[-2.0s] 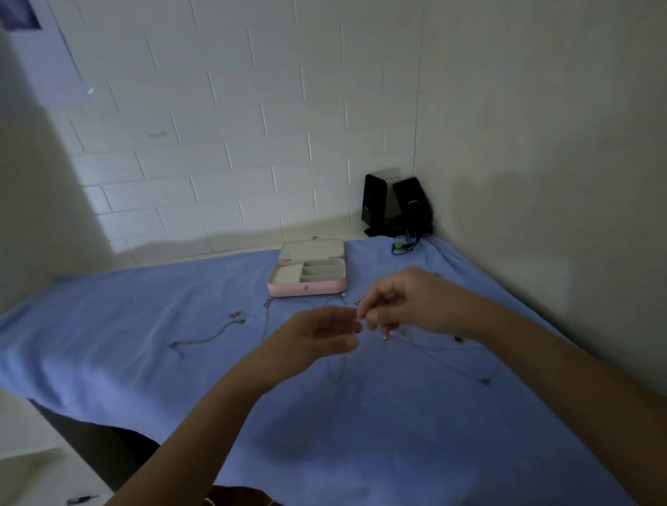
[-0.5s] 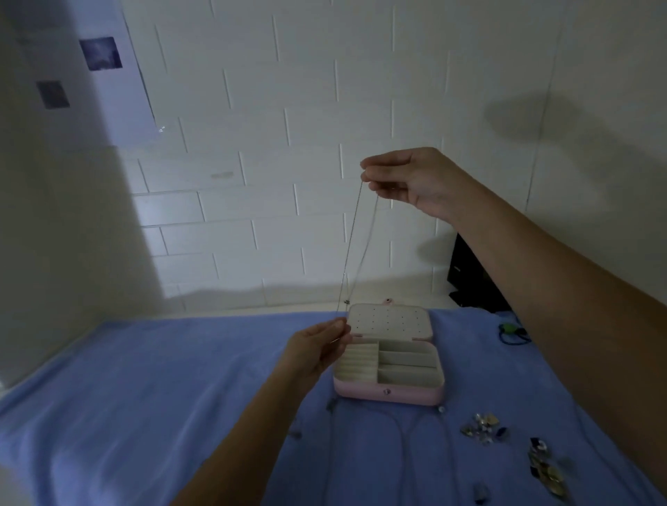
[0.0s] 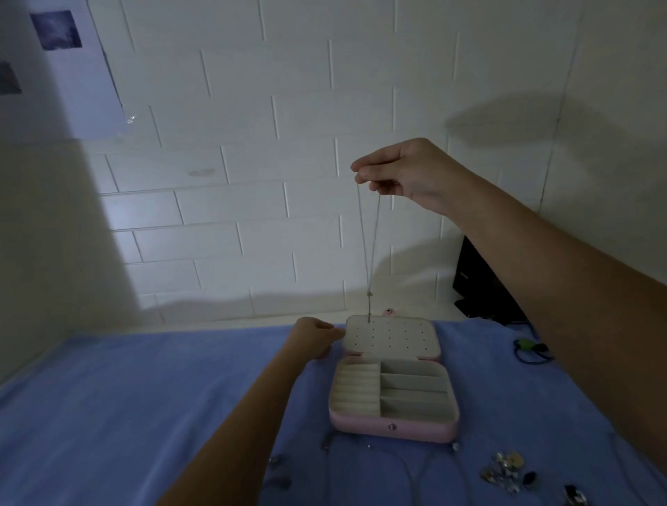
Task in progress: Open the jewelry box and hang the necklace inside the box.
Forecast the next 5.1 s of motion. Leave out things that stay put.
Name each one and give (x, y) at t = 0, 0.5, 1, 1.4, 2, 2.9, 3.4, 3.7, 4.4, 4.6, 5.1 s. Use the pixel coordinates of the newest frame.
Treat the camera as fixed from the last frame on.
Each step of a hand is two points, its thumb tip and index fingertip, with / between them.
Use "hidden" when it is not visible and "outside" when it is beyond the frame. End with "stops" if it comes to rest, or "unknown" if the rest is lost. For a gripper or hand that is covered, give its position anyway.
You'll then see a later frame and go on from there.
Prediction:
thin necklace with small pendant: (369, 250) (403, 257) (444, 258) (451, 308) (466, 344) (471, 343) (459, 344) (440, 326) (351, 258) (344, 270) (331, 262)
left hand: (343, 332)/(334, 340) (388, 320)/(361, 300) (402, 315)/(388, 316) (400, 314)/(397, 316) (397, 282)/(393, 288) (353, 348)/(352, 343) (359, 357)/(346, 332) (354, 361)/(343, 340) stops
right hand: (362, 176)/(354, 169) (394, 178)/(384, 173) (435, 186)/(424, 182) (450, 246)/(437, 248) (416, 287)/(437, 311) (415, 295)/(420, 304) (397, 290)/(403, 298) (411, 279)/(407, 276) (345, 196)/(334, 198) (329, 198)/(318, 201) (315, 198)/(304, 196)

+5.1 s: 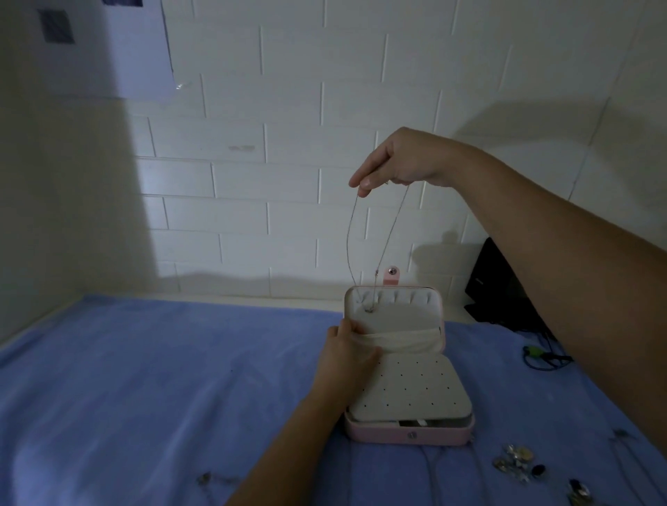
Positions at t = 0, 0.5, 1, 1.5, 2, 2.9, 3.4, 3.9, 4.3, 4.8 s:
pink jewelry box: (405, 370) (406, 370) (405, 370) (406, 370) (406, 370) (405, 372) (404, 372) (403, 374) (398, 377) (362, 343)
thin necklace with small pendant: (369, 250) (375, 266) (367, 277) (368, 292) (369, 302) (361, 313) (360, 313) (361, 315) (298, 411) (298, 411)
left hand: (375, 343)/(362, 326) (375, 343)/(363, 327) (377, 344)/(363, 326) (377, 343)/(365, 327) (378, 342)/(365, 325) (376, 341)/(362, 326) (376, 341)/(363, 327) (375, 340)/(365, 323) (345, 338)/(354, 337) (319, 318)/(329, 311)
right hand: (363, 187)/(352, 184) (357, 200)/(347, 199) (364, 223)/(355, 216) (366, 256)/(357, 253) (370, 274)/(364, 270) (359, 286)/(356, 287) (363, 302)/(364, 301) (364, 301)/(353, 298) (406, 310)/(393, 307) (493, 388)/(482, 381)

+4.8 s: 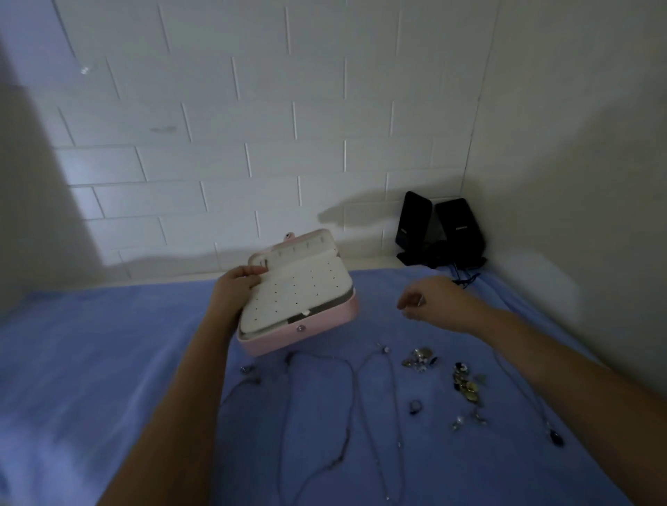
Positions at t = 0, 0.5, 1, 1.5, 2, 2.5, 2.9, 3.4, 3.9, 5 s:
pink jewelry box: (297, 292) (277, 371) (295, 422) stops
silver chain necklace: (379, 417) (379, 417) (379, 417) (386, 412) (385, 416) (389, 444) (383, 448) (269, 329) (237, 324) (246, 360)
left hand: (256, 276)/(265, 269) (227, 323)/(245, 318) (232, 379)/(250, 376) (227, 384)/(250, 366) (224, 389)/(250, 380) (236, 385)/(253, 381) (243, 388)/(248, 381) (251, 388)/(245, 386) stops
right hand: (402, 309)/(396, 307) (375, 352)/(369, 350) (397, 337)/(396, 331) (369, 354)/(364, 352) (378, 350)/(374, 346) (403, 443)/(397, 442) (367, 329)/(362, 333) (271, 216)/(269, 220) (229, 226)/(230, 229) (241, 322)/(243, 319)

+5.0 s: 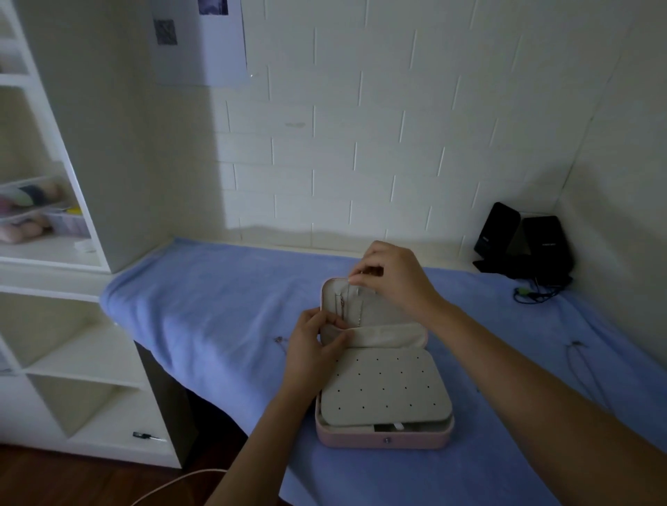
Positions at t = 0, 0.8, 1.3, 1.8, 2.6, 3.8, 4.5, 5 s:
pink jewelry box: (382, 367) (381, 369) (382, 367) (383, 367) (280, 299) (234, 304) (319, 322) (340, 356)
silver chain necklace: (354, 306) (357, 306) (357, 306) (355, 309) (383, 335) stops
silver necklace with round pendant: (280, 342) (280, 342) (280, 342) (280, 342) hidden (309, 345) (425, 396) (509, 430)
left hand: (350, 330)/(346, 330) (349, 330)/(346, 330) (351, 330)/(347, 330) (355, 330)/(348, 328) (257, 271)/(256, 274) (218, 282)/(218, 292) (303, 299)/(301, 310) (323, 323)/(322, 330)
right hand: (349, 280)/(350, 278) (358, 278)/(361, 281) (360, 275)/(362, 279) (358, 291)/(354, 283) (394, 312)/(396, 310) (346, 306)/(348, 311) (485, 367)/(495, 379) (493, 396)/(494, 395)

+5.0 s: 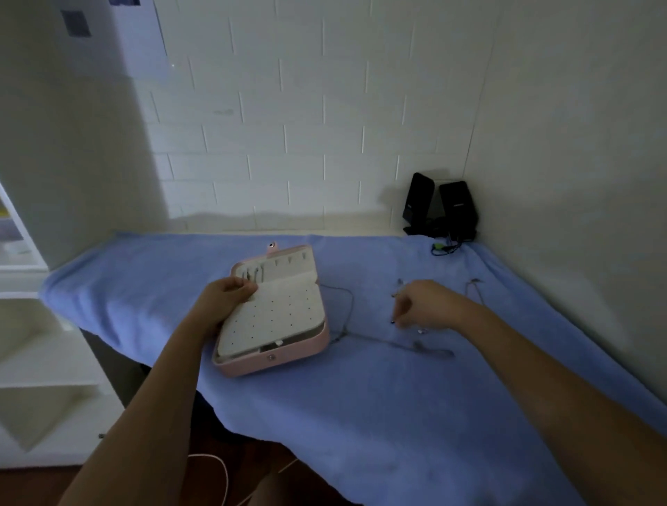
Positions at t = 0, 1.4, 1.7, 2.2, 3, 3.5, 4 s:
pink jewelry box: (274, 311) (291, 322) (312, 331) stops
silver necklace with round pendant: (409, 345) (384, 313) (387, 311) (348, 261) (282, 211) (280, 209) (305, 221)
left hand: (256, 284)/(257, 292) (268, 287)/(269, 292) (293, 293)/(293, 298) (299, 302)/(289, 299) stops
right hand: (398, 323)/(400, 323) (341, 263)/(327, 254) (345, 253)/(332, 246) (332, 205)/(323, 200) (284, 151)/(277, 146) (271, 127)/(265, 122) (293, 157)/(287, 149)

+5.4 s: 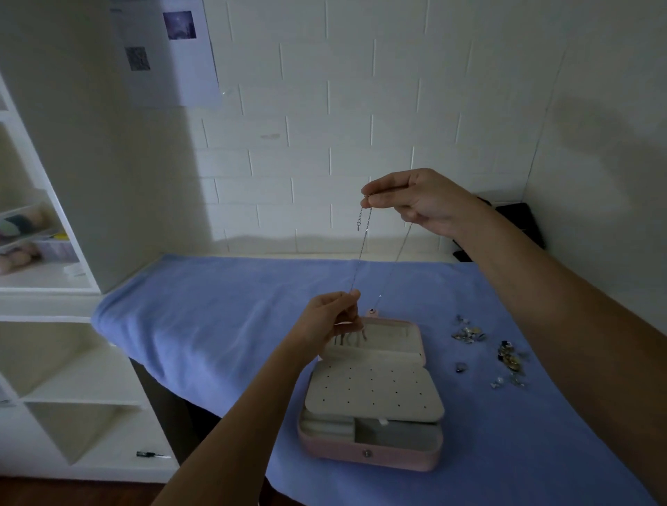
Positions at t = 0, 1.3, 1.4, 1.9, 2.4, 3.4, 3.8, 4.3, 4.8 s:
pink jewelry box: (372, 391) (373, 389) (372, 389) (371, 377) stops
silver necklace with round pendant: (377, 266) (380, 272) (378, 275) (375, 266) (368, 279) (363, 313) stops
left hand: (358, 295)/(357, 313) (367, 346)/(345, 346) (367, 347)/(343, 349) (359, 341)/(334, 334) (357, 340)/(333, 336) stops
right hand: (373, 205)/(365, 195) (365, 205)/(357, 197) (363, 209)/(356, 199) (356, 194)/(348, 186) (357, 216)/(349, 211) (359, 296)/(351, 292) (371, 303)/(356, 299) (364, 291)/(373, 293) (367, 290)/(359, 289)

